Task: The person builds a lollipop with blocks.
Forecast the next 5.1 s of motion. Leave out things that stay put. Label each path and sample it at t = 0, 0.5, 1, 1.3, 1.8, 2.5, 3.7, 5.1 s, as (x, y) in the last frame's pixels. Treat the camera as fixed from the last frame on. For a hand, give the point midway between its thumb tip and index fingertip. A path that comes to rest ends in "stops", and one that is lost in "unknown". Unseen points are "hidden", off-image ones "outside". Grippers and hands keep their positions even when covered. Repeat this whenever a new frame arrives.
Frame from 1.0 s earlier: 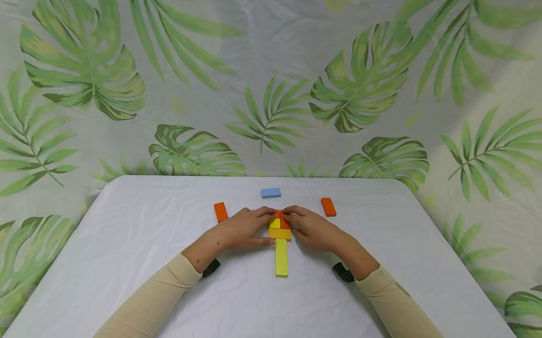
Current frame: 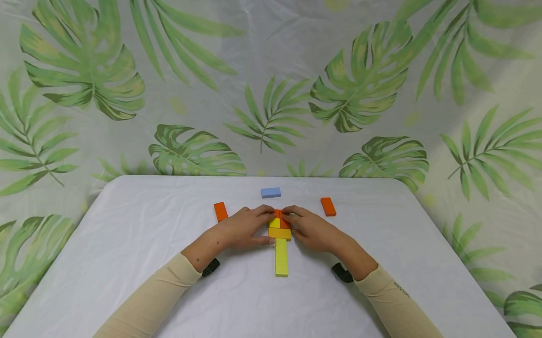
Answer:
orange rectangular block: (221, 211) (221, 211) (221, 211) (221, 211) (221, 212) (232, 215) (250, 217) (265, 218)
left hand: (280, 227) (279, 227) (260, 223) (248, 224) (232, 228) (241, 230) (258, 233) (271, 234)

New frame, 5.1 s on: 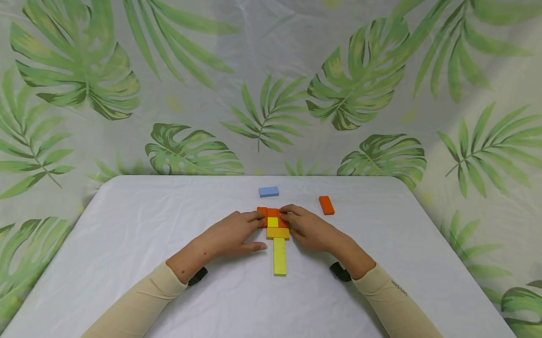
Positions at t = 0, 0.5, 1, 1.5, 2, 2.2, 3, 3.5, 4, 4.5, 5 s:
orange rectangular block: (326, 205) (326, 205) (326, 205) (326, 205) (326, 205) (326, 205) (321, 208) (316, 210) (308, 213) (302, 217) (295, 220)
right hand: (288, 222) (288, 222) (294, 219) (319, 216) (330, 211) (331, 212) (326, 214) (322, 217) (315, 221) (309, 223) (300, 226)

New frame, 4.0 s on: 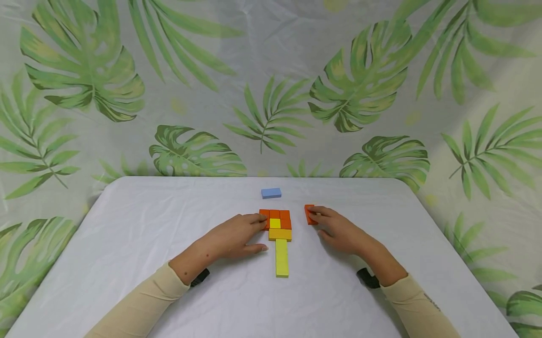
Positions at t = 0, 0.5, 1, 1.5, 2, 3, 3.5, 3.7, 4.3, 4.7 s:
orange rectangular block: (311, 214) (304, 218) (297, 221) stops
left hand: (271, 235) (271, 235) (270, 234) (270, 234) (270, 233) (270, 230) (270, 218) (271, 214) (278, 204) (280, 204)
right hand: (317, 222) (311, 224) (303, 227) stops

